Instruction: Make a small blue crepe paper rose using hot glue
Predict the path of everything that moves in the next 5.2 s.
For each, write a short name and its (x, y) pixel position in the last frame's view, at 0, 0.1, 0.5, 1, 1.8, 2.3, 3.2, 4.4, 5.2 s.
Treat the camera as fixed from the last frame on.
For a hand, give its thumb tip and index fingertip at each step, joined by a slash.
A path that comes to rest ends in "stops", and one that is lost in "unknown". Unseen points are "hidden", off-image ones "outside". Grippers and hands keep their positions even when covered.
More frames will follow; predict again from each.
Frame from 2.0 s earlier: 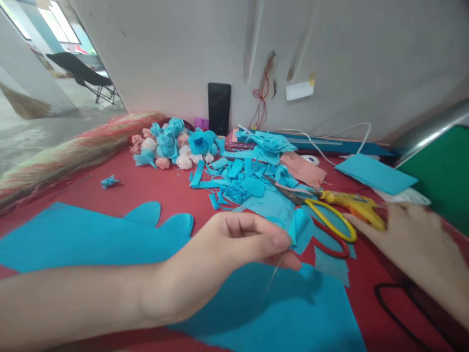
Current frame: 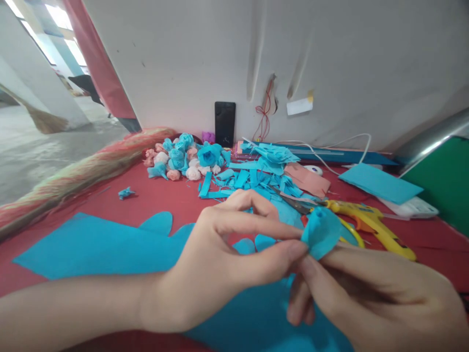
blue crepe paper rosebud on a thin stem: (320, 233) (319, 233) (314, 231) (314, 216) (314, 215) (309, 221) (304, 237) (303, 241) (300, 231)
left hand: (307, 248)/(319, 252) (305, 248)/(316, 255) (300, 244)/(309, 247) (303, 238)/(319, 244) (291, 223)/(308, 245) (294, 240)/(315, 258) (299, 244)/(300, 267) (295, 256)/(296, 257) (303, 262)/(304, 245)

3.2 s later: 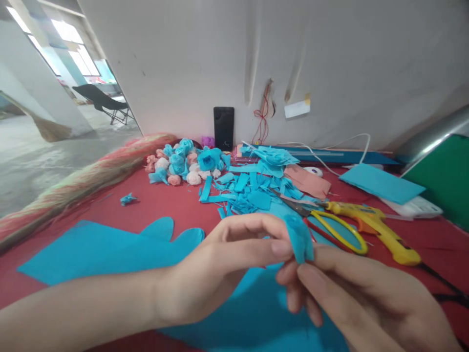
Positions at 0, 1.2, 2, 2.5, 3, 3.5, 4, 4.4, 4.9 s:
blue crepe paper rosebud on a thin stem: (299, 240) (297, 244) (295, 234) (295, 225) (297, 224) (297, 222) (312, 205) (322, 183) (295, 206)
left hand: (294, 246)/(294, 269) (290, 258)/(291, 260) (297, 264)/(299, 247) (302, 257)/(312, 267) (297, 248)/(312, 277) (294, 243)/(298, 276) (261, 200)/(275, 221) (246, 190)/(243, 227) (288, 218)/(290, 236)

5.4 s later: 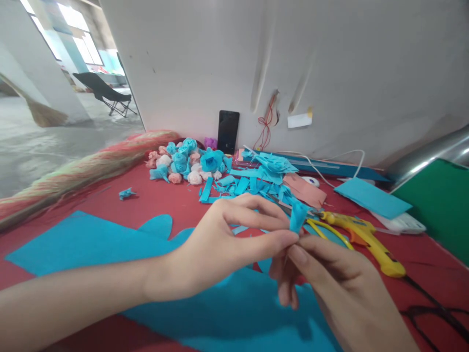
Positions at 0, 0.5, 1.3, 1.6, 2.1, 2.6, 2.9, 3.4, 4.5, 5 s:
blue crepe paper rosebud on a thin stem: (298, 217) (297, 219) (311, 269) (307, 260) (295, 231) (293, 213) (297, 213) (293, 212) (300, 203) (293, 211)
left hand: (296, 240)/(301, 256) (302, 247)/(302, 246) (302, 267)/(311, 247) (299, 260)/(308, 256) (300, 253)/(296, 277) (299, 254)/(293, 225) (280, 219)/(291, 228) (291, 246)/(291, 240) (275, 213)/(273, 231) (284, 237)/(282, 247)
right hand: (282, 247)/(279, 280) (282, 245)/(281, 283) (283, 251)/(263, 246) (282, 254)/(264, 253) (280, 256)/(277, 277) (281, 245)/(275, 261) (283, 246)/(274, 254) (285, 248)/(278, 266) (282, 240)/(276, 250) (279, 244)/(275, 260)

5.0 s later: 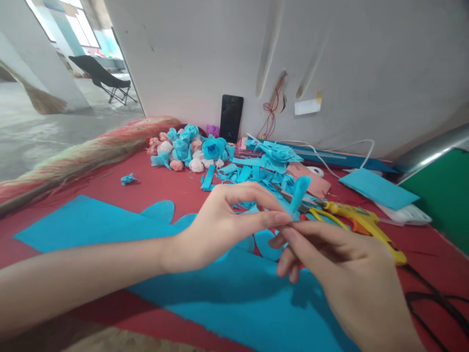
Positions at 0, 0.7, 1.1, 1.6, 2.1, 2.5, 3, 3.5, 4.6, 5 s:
left hand: (290, 220)/(286, 230) (280, 209)/(283, 203) (293, 216)/(290, 223) (284, 204)/(279, 211) (289, 209)/(283, 215) (276, 195)/(274, 203) (289, 209)/(279, 210) (280, 204)/(276, 213) (280, 211)/(277, 216) (274, 208)/(274, 214)
right hand: (283, 227)/(279, 242) (278, 223)/(273, 235) (277, 226)/(273, 238) (282, 229)/(278, 235) (280, 233)/(274, 240) (281, 231)/(276, 239) (279, 230)/(274, 237) (277, 228)/(272, 236) (277, 231)/(272, 240) (279, 232)/(274, 240)

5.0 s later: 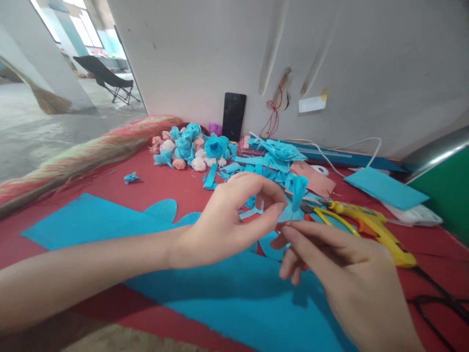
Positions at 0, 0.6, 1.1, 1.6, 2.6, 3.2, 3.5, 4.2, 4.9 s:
blue crepe paper rosebud on a thin stem: (298, 193) (308, 190) (308, 188) (317, 181) (316, 181) (324, 179) (420, 245) (415, 182) (300, 159)
left hand: (280, 207)/(280, 213) (277, 198)/(276, 201) (256, 180)/(252, 195) (275, 195)/(274, 198) (273, 188)/(274, 214) (287, 202)/(283, 223) (298, 212)/(286, 236) (278, 197)/(267, 212) (263, 187)/(271, 169)
right hand: (284, 232)/(279, 240) (299, 219)/(278, 224) (291, 225)/(281, 232) (311, 207)/(289, 216) (300, 219)/(291, 223) (303, 223)/(297, 222) (294, 225)/(297, 219) (312, 192)/(311, 199) (268, 181)/(271, 181)

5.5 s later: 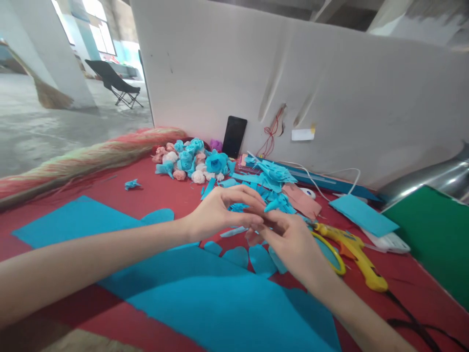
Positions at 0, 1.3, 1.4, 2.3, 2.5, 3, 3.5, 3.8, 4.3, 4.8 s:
blue crepe paper rosebud on a thin stem: (274, 205) (218, 225) (217, 225) (227, 241) (263, 252) (310, 245) (304, 236) (306, 236) (312, 242) (309, 231)
blue crepe paper petal: hidden hidden hidden (258, 220) (288, 220) (318, 222) (319, 224) (320, 225) (317, 235) (317, 227)
left hand: (263, 222)/(266, 216) (212, 217)/(216, 220) (212, 218)/(216, 220) (228, 238)/(231, 241) (256, 256)/(262, 262) (303, 263)/(310, 269) (301, 257)/(303, 263) (301, 260)/(302, 268) (304, 253)/(297, 261) (295, 252)/(297, 249)
right hand: (253, 222)/(246, 232) (208, 246)/(213, 244) (208, 247)/(213, 245) (256, 225)/(260, 224) (280, 231)/(287, 224) (310, 232)/(329, 225) unknown

